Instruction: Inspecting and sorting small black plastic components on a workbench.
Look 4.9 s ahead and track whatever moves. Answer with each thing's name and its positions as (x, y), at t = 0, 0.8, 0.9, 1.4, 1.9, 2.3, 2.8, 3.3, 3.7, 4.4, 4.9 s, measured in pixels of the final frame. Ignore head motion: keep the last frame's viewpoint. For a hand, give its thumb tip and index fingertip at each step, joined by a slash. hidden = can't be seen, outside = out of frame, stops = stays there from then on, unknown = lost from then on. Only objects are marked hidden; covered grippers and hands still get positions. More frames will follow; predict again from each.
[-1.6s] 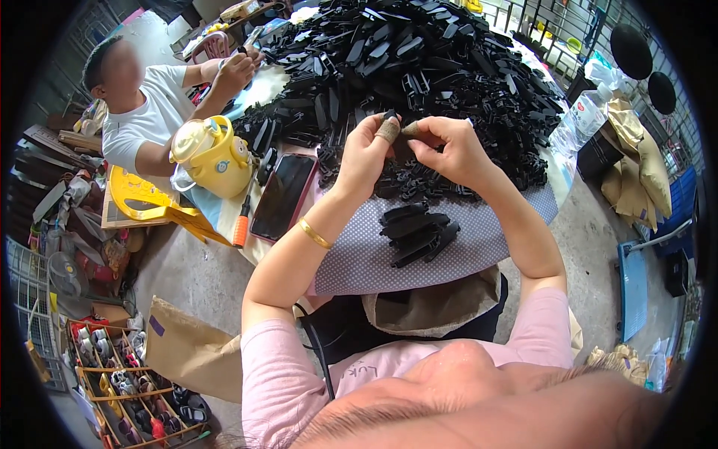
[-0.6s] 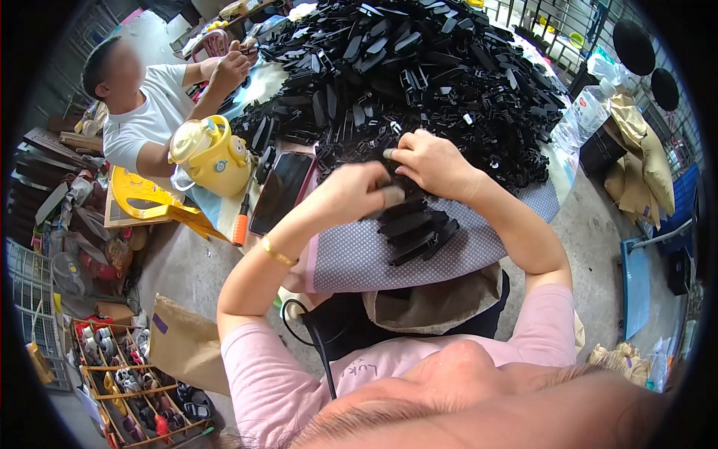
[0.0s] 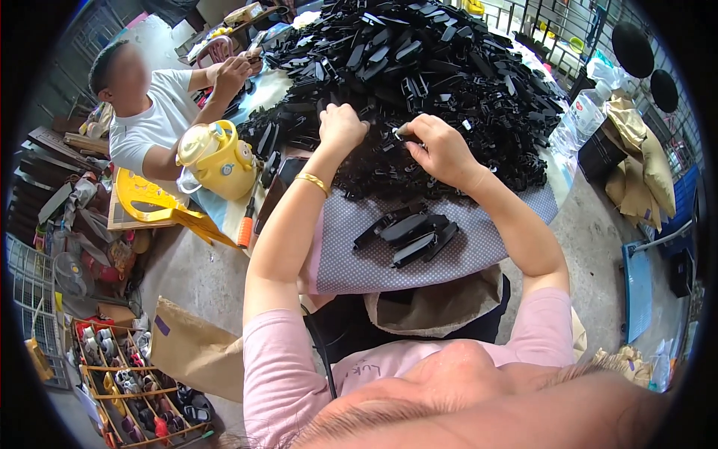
black plastic clip body: hidden (394, 121) (400, 125) (397, 131) (396, 136) (405, 213) stops
black plastic clip body: hidden hidden hidden hidden hidden hidden hidden (378, 121) (402, 133) (399, 134) (393, 133)
left hand: (365, 126)/(347, 119) (382, 118)/(397, 108) (387, 121)/(403, 112) (393, 118)/(401, 120) (397, 120)/(389, 124) (412, 145)/(406, 138) (369, 148)/(350, 138) (389, 116)/(387, 122) (391, 122)/(405, 123) (400, 130)/(392, 129) (393, 124)/(385, 125)
right hand: (409, 143)/(404, 129) (415, 123)/(411, 112) (416, 126)/(413, 115) (412, 139)/(412, 128) (405, 156)/(412, 151) (419, 181)/(410, 165) (416, 135)/(412, 127) (408, 138)/(399, 126) (415, 133)/(411, 115) (413, 148)/(414, 139) (404, 161)/(407, 154)

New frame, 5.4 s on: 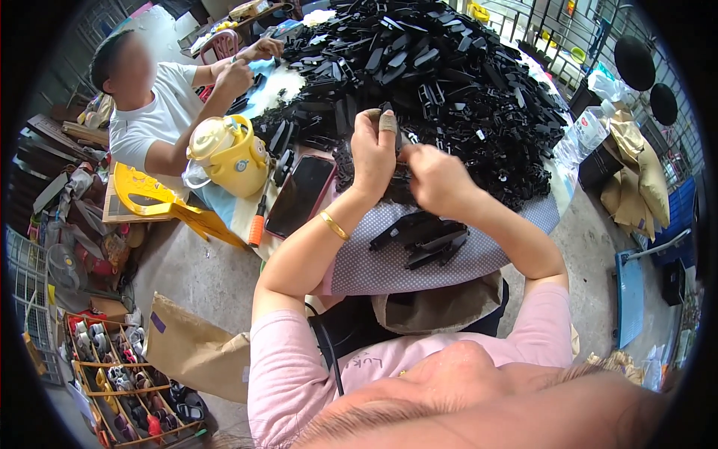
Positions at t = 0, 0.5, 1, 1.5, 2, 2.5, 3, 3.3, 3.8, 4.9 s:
black plastic clip body: (392, 126) (452, 194) (446, 226) (446, 226) (446, 226) (446, 226) (446, 226) (446, 226) (446, 226) hidden
black plastic clip body: hidden hidden (431, 139) (410, 143) (425, 126) (424, 145) (423, 154) (414, 157) (437, 215) (437, 215)
left hand: (386, 114)/(382, 116) (452, 187)/(452, 192) (423, 136)/(418, 125) (398, 121)/(407, 123) (418, 136)/(416, 125) (409, 119)/(412, 130) (412, 122)/(410, 141) (405, 121)/(403, 145) (435, 149)/(427, 159) (390, 116)/(405, 123)
right hand: (418, 173)/(407, 156) (436, 107)/(439, 94) (431, 133)/(422, 120) (433, 183)/(431, 174) (439, 139)/(438, 127) (434, 147)/(432, 132) (425, 159)/(428, 147) (419, 169)/(421, 160) (432, 116)/(430, 100) (446, 190)/(444, 180)

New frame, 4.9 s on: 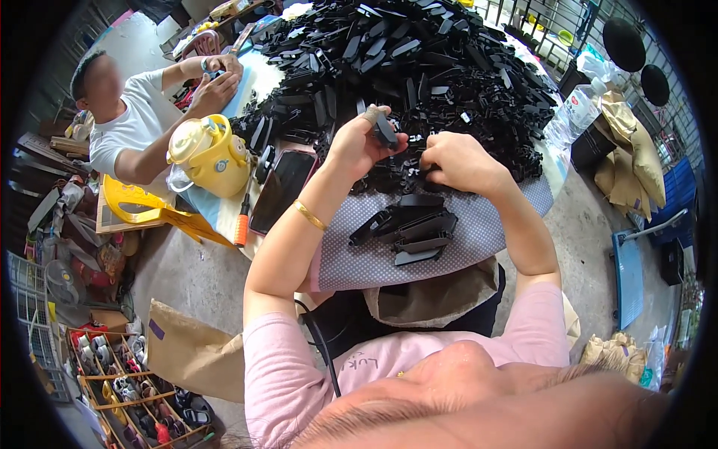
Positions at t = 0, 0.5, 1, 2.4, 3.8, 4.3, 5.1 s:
bunch of assembled black plastic clips: (420, 233) (420, 233) (420, 233) (420, 233) (420, 233) (407, 234) (459, 277)
black plastic clip body: (384, 129) (388, 134) (367, 118) (403, 137) hidden hidden hidden
left hand: (369, 104)/(386, 110) (388, 118)/(399, 119) (387, 121)/(387, 118) (398, 117)/(394, 121) (368, 90)/(365, 98) (401, 263)/(380, 210) (421, 313)/(435, 275)
right hand: (431, 177)/(429, 167) (418, 133)/(420, 122) (429, 116)/(429, 105) (411, 144)/(411, 130) (418, 144)/(402, 121) (421, 266)/(400, 214) (451, 300)/(444, 295)

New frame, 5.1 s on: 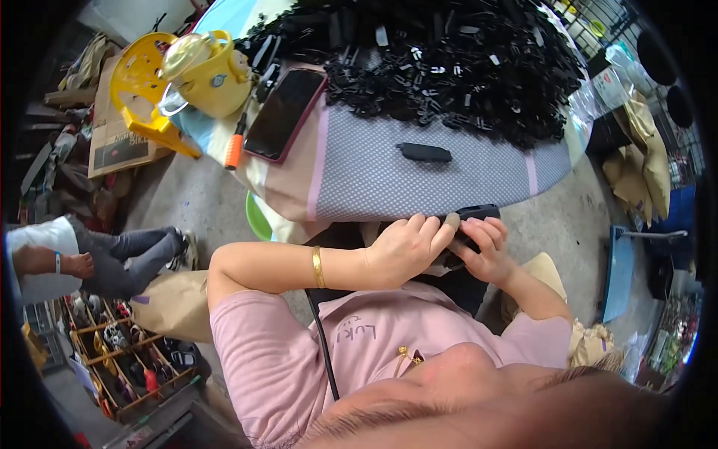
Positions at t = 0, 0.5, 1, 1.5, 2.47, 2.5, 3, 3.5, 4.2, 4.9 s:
black plastic clip body: hidden hidden hidden hidden (416, 40) (416, 44) (419, 67) (427, 71) (419, 74) (475, 170)
left hand: (424, 258)/(445, 218) (443, 224)/(454, 202) (433, 262)/(456, 249) (340, 6)/outside (429, 53)/(414, 37) (429, 54)/(417, 42) (410, 55)/(419, 56) (413, 58)/(422, 63) (418, 60)/(409, 65) (427, 118)/(415, 109)
right hand: (457, 249)/(451, 242) (453, 265)/(449, 241) (455, 129)/(456, 109) (437, 111)/(433, 100) (454, 59)/(448, 40) (454, 59)/(449, 41) (439, 71)/(434, 53) (441, 75)/(439, 63) (426, 102)/(427, 91) (435, 120)/(426, 109)

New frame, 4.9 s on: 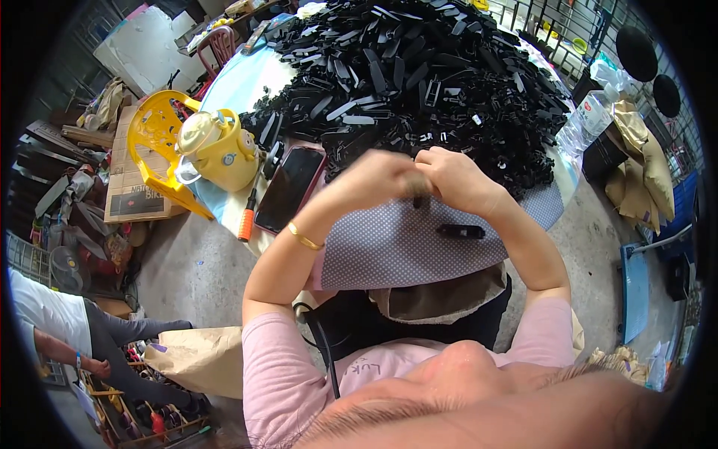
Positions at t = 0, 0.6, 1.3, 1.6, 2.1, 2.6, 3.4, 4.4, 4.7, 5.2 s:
black plastic clip body: hidden (379, 122) (389, 138) (396, 143) (407, 150) (407, 148) (401, 149) (427, 175) (431, 231) (415, 256)
left hand: (417, 188)/(406, 180) (384, 134)/(370, 119) (383, 121)/(384, 120) (382, 123)/(393, 121) (395, 135)/(403, 130) (399, 134)/(404, 129) (417, 135)/(403, 135) (453, 193)/(441, 167) (444, 249)/(435, 220) (436, 211)/(429, 200)
right hand: (427, 187)/(417, 178) (429, 149)/(420, 139) (428, 211)/(415, 205) (419, 183)/(415, 177) (430, 134)/(419, 127) (424, 141)/(423, 131) (423, 164)/(423, 159) (435, 189)/(435, 181) (426, 180)/(410, 171) (425, 186)/(421, 177)

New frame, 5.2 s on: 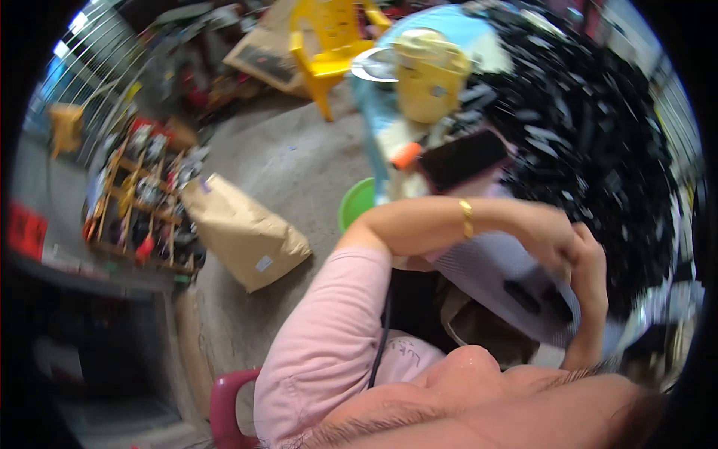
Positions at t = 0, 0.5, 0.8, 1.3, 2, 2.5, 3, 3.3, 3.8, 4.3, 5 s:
black plastic clip body: hidden hidden hidden hidden (575, 201) (589, 200) (585, 202) (593, 214) (578, 198) (528, 273) (528, 277)
left hand: (551, 271)/(548, 258) (544, 209)/(546, 200) (544, 174)/(547, 162) (553, 164)/(555, 148) (581, 182)/(584, 193) (584, 199)/(583, 192) (582, 199)/(574, 193) (587, 204)/(578, 198) (580, 189)/(570, 184) (536, 281)/(540, 265) (561, 203)/(572, 182)
right hand: (551, 245)/(554, 235) (561, 242)/(562, 230) (553, 253)/(552, 238) (558, 244)/(560, 232) (583, 216)/(586, 204) (590, 214)/(592, 207) (583, 219)/(585, 211) (583, 226)/(584, 223) (562, 229)/(569, 217) (549, 238)/(549, 229) (581, 219)/(586, 198)

